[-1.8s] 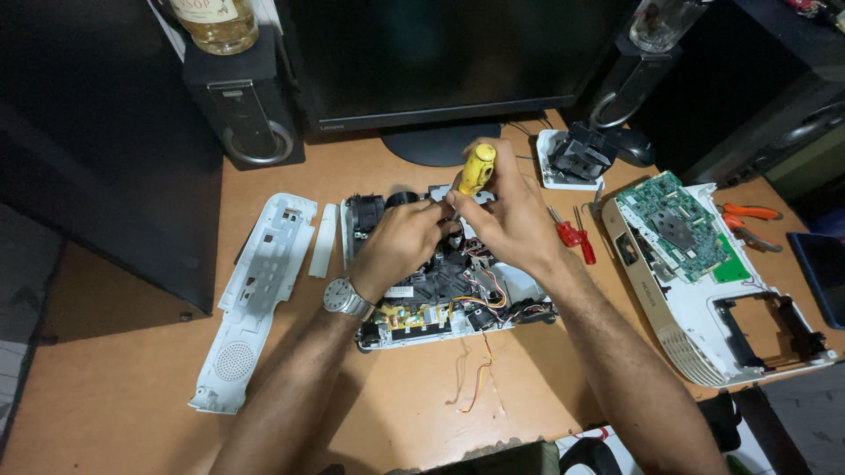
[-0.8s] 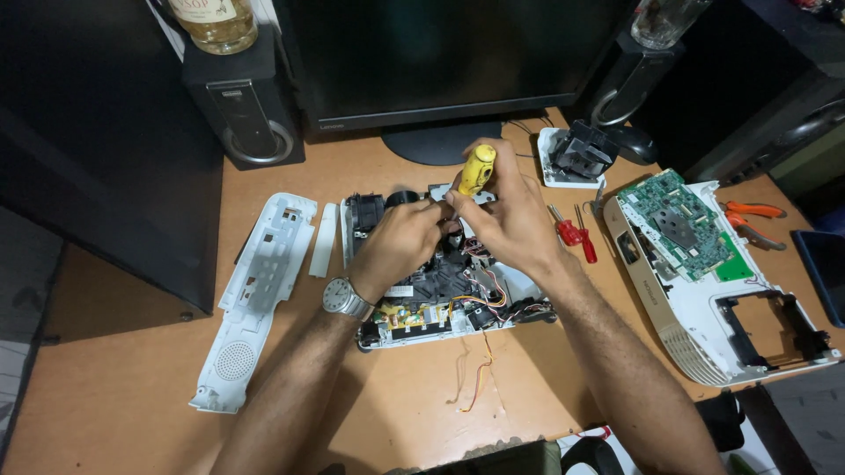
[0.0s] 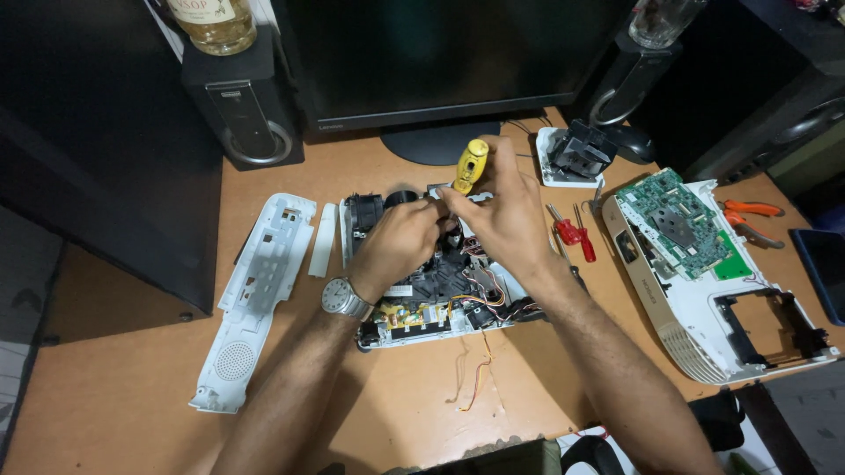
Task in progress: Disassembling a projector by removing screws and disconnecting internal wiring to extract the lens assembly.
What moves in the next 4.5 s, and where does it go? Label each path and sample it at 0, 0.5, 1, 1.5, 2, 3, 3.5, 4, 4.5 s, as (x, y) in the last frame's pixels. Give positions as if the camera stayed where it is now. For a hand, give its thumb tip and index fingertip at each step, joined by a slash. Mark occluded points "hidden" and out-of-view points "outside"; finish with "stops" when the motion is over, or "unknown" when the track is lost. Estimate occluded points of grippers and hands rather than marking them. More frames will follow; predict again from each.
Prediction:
yellow-handled screwdriver: (467, 175) (470, 176) (468, 178) (467, 179) (466, 180) (465, 190) (456, 194) (465, 190) (468, 170)
left hand: (437, 219)/(439, 229) (440, 222)/(440, 228) (441, 218)/(438, 229) (439, 221)/(438, 233) (441, 219)/(446, 226) (456, 221)/(446, 223) (444, 222)/(443, 225) (455, 217)/(454, 208) (449, 211)/(458, 208)
right hand: (449, 191)/(474, 148) (449, 190)/(475, 147) (449, 194)/(475, 153) (449, 194)/(471, 152) (445, 201)/(457, 158) (456, 176)/(455, 172) (431, 169)/(455, 162) (422, 165)/(465, 147) (427, 192)/(448, 153)

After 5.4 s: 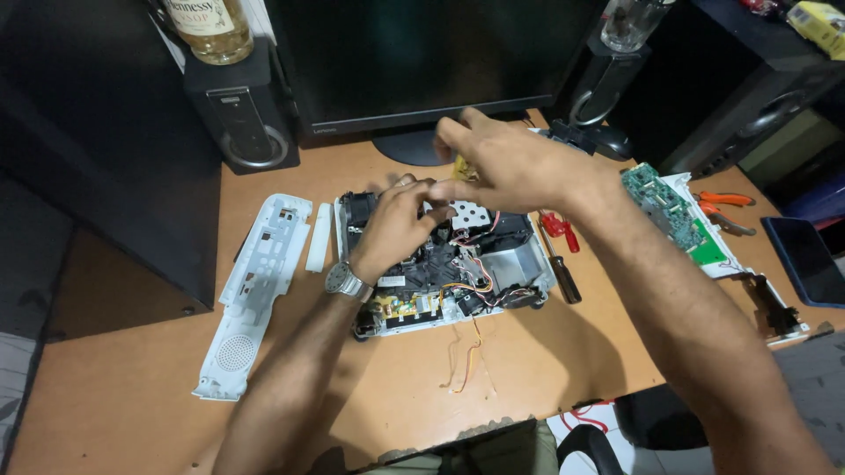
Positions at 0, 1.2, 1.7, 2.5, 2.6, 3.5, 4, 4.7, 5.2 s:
yellow-handled screwdriver: (463, 169) (453, 168) (450, 179) (451, 170) (449, 170) (442, 176) (459, 171) (463, 170) (469, 166)
left hand: (448, 210)/(440, 206) (444, 207)/(446, 206) (440, 217)/(433, 210) (422, 206)/(430, 212) (422, 204)/(430, 212) (424, 202)/(432, 207) stops
right hand: (447, 193)/(438, 157) (451, 165)/(433, 142) (428, 207)/(438, 181) (433, 201)/(439, 180) (431, 203)/(437, 182) (423, 208)/(432, 195) (446, 202)/(448, 175) (452, 205)/(452, 178) (453, 200)/(454, 174)

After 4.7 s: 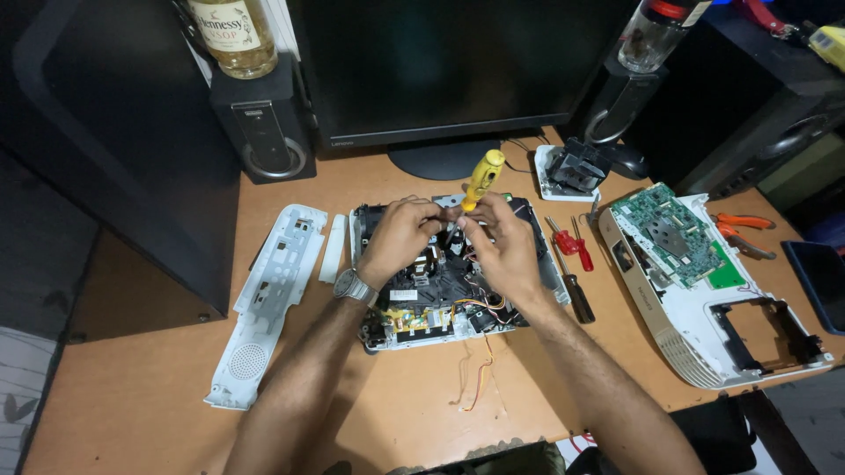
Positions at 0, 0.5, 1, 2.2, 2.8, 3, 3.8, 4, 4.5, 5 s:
yellow-handled screwdriver: (478, 187) (484, 184) (482, 185) (481, 189) (479, 192) (476, 197) (480, 192) (478, 192) (499, 195) (491, 199)
left hand: (440, 221)/(446, 224) (442, 222)/(447, 224) (440, 219)/(451, 221) (441, 222)/(451, 221) (421, 219)/(427, 218) (416, 236)/(418, 245) (414, 238)/(404, 249) stops
right hand: (466, 222)/(467, 195) (468, 217)/(470, 192) (465, 220)/(470, 191) (467, 221)/(472, 194) (464, 224)/(469, 199) (462, 227)/(467, 205) (467, 222)/(471, 201) (465, 222)/(469, 202) (476, 225)/(482, 203) (471, 227)/(477, 204)

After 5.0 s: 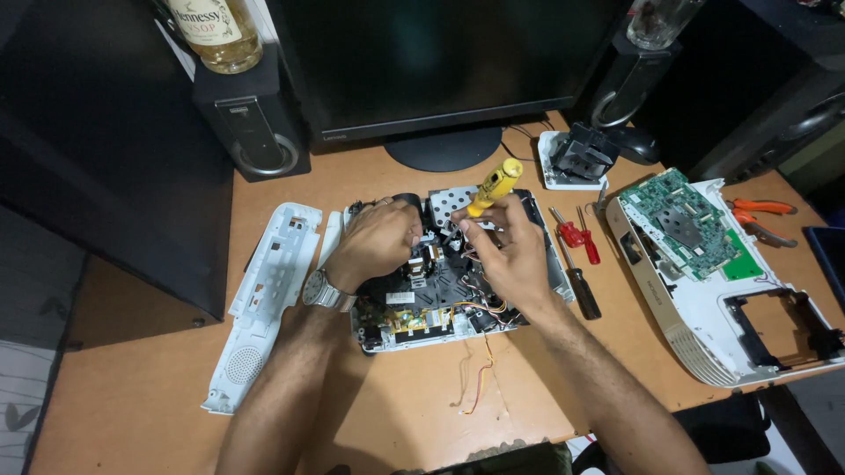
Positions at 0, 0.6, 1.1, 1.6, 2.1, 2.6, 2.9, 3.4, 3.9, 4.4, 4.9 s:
yellow-handled screwdriver: (488, 194) (503, 194) (569, 171) (636, 186) (569, 248) (582, 315) (580, 320) (579, 323) stops
right hand: (468, 225)/(474, 200) (474, 218)/(484, 193) (523, 205)/(545, 176) (611, 214)/(636, 196) (567, 269)/(574, 249) (560, 277)/(560, 261) (563, 276)/(562, 262) (499, 307)/(512, 246) (472, 317)/(480, 261) (466, 316)/(478, 257) (469, 313)/(477, 254)

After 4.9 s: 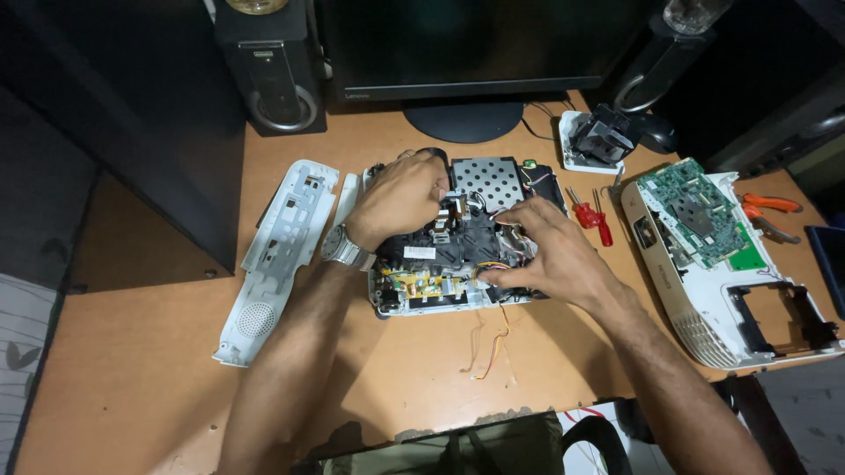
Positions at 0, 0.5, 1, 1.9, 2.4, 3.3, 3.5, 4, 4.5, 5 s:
black projector lens assembly: (446, 227) (450, 238) (455, 226) (410, 230) (428, 254) (546, 161) (559, 158) (489, 159) (404, 191) (406, 195)
left hand: (433, 194)/(431, 200) (429, 197)/(431, 210) (413, 126)/(406, 118) (320, 231)/(351, 193) (329, 209)/(388, 187) (638, 190)/(538, 137) (644, 196)/(549, 128) (514, 84)/(490, 98) (333, 144)/(371, 140) (331, 148)/(374, 143)
right hand: (488, 282)/(500, 224) (498, 294)/(503, 232) (498, 294)/(538, 216) (458, 309)/(488, 241) (539, 231)/(495, 211) (491, 155)/(471, 160) (502, 146)/(477, 149) (534, 163)/(528, 163) (589, 172)/(576, 171) (584, 165)/(583, 158)

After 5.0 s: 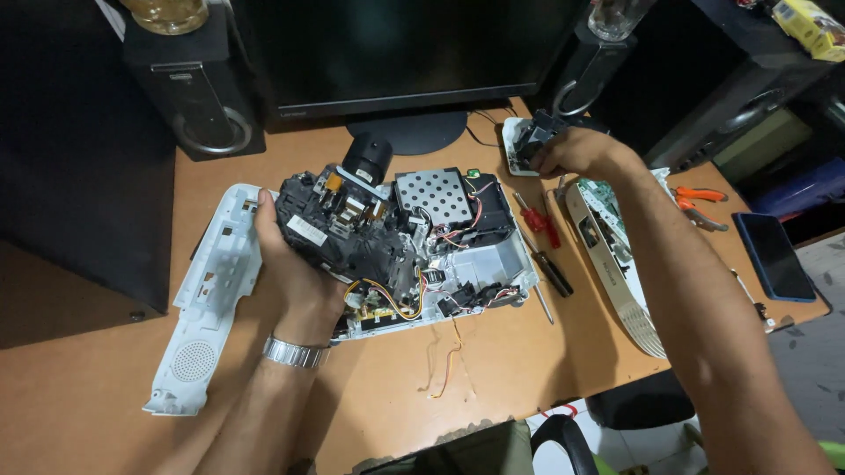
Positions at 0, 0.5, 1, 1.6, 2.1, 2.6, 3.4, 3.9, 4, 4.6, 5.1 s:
black projector lens assembly: (349, 219) (349, 225) (352, 226) (352, 226) (347, 228) (344, 224) (339, 227) (336, 236) (339, 236) (349, 232) (350, 237)
left hand: (259, 177)/(311, 167) (257, 183)/(316, 172) (257, 186)/(311, 177) (255, 190)/(314, 178) (236, 209)/(301, 180) (234, 225)/(295, 178) (245, 217)/(280, 189) (237, 239)/(276, 196) (237, 240)/(277, 196) (342, 265)/(290, 195) (347, 266)/(284, 191)
right hand: (530, 172)/(529, 165) (518, 164)/(517, 152) (518, 149)/(516, 147) (503, 160)/(510, 158) (516, 147)/(516, 142) (421, 244)/(412, 227) (451, 202)/(417, 209) (424, 298)/(410, 208) (420, 299)/(414, 206) (426, 281)/(421, 201) (423, 289)/(418, 204)

